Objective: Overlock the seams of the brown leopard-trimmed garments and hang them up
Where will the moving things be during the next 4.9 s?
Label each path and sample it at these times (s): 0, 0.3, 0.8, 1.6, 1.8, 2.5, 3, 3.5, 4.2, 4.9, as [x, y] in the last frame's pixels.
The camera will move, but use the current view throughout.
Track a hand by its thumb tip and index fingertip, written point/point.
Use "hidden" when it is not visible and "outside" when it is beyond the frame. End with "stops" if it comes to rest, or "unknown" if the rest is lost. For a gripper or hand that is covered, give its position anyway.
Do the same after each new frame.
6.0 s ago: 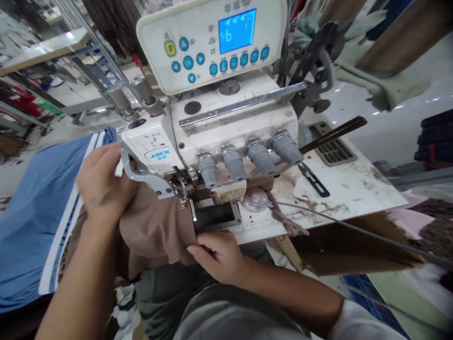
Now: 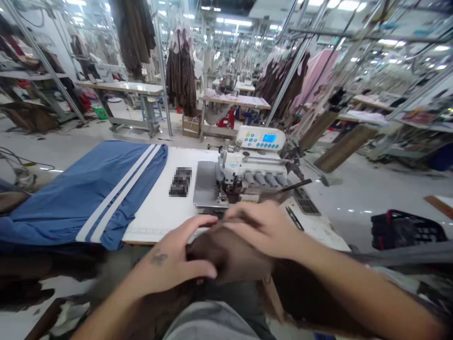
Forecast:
brown leopard-trimmed garment: [223, 257] [215, 261] [202, 242] [190, 251] [191, 256] [189, 260] [204, 261] [199, 251] [212, 230] [214, 229]
black thread snips: [294, 218] [294, 218] [298, 220] [212, 232] [205, 232] [197, 236] [208, 242] [311, 229] [310, 216] [310, 216]
left hand: [212, 265]/[213, 221] [214, 247]/[205, 260] [215, 242]/[208, 252] [192, 232]/[192, 240] [192, 237]/[193, 243] [195, 239]/[190, 256] [206, 245]/[197, 264] [213, 244]/[210, 258] [206, 204]/[213, 192] [221, 200]/[224, 199]
right hand: [214, 223]/[215, 220] [240, 242]/[240, 256] [295, 221]/[296, 223] [217, 232]/[223, 251] [198, 233]/[208, 243] [194, 237]/[208, 250] [209, 238]/[212, 260] [307, 230]/[311, 233] [221, 221]/[223, 228] [217, 224]/[220, 237]

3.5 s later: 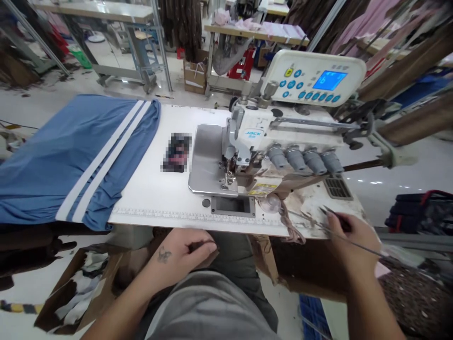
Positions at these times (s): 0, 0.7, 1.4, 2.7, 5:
brown leopard-trimmed garment: [193, 250] [210, 227] [212, 226] [186, 220] [172, 219]
black thread snips: [337, 218] [343, 204] stops
left hand: [211, 243]/[206, 258] [203, 192]/[213, 175] [224, 186]/[229, 186] [162, 244]/[153, 233] unknown
right hand: [332, 219]/[334, 220] [224, 214]/[225, 220] [217, 217]/[221, 229] [221, 218]/[235, 233] [217, 241]/[225, 254]

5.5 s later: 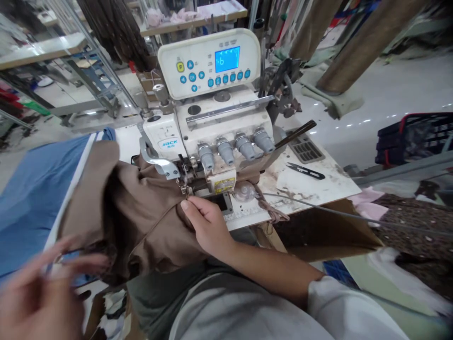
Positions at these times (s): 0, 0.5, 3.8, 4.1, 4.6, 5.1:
brown leopard-trimmed garment: [134, 217] [113, 217] [139, 202] [128, 195] [122, 193] [108, 191]
right hand: [182, 202]/[194, 221] [184, 248]/[193, 260] [188, 258]/[206, 267] [184, 231]/[206, 244] [185, 219]/[190, 234] [190, 213]/[185, 224]

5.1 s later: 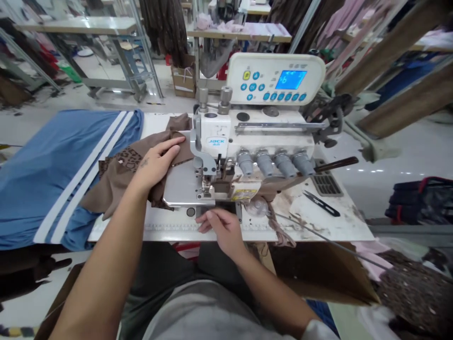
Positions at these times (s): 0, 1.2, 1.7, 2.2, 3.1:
brown leopard-trimmed garment: [134, 168] [111, 291] [141, 264] [139, 251] [182, 229]
left hand: [180, 147]/[183, 141] [172, 308]/[184, 260] [174, 208]/[181, 186] [185, 205]/[186, 207] [190, 187]/[184, 192]
right hand: [207, 211]/[197, 220] [189, 250]/[207, 240] [201, 215]/[203, 220] [196, 234]/[196, 226] [196, 235]/[210, 247]

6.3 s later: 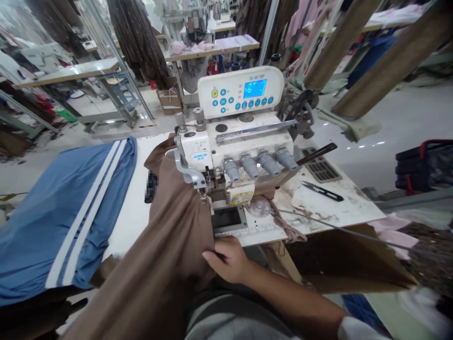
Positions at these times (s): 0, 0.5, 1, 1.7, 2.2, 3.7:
brown leopard-trimmed garment: [166, 250] [130, 241] [137, 242] [134, 239] [139, 236] [127, 228]
right hand: [203, 253]/[223, 262] [198, 231]/[217, 241] [208, 252]/[202, 249] [201, 237]/[217, 248] [217, 212]/[223, 235] [206, 225]/[197, 240]

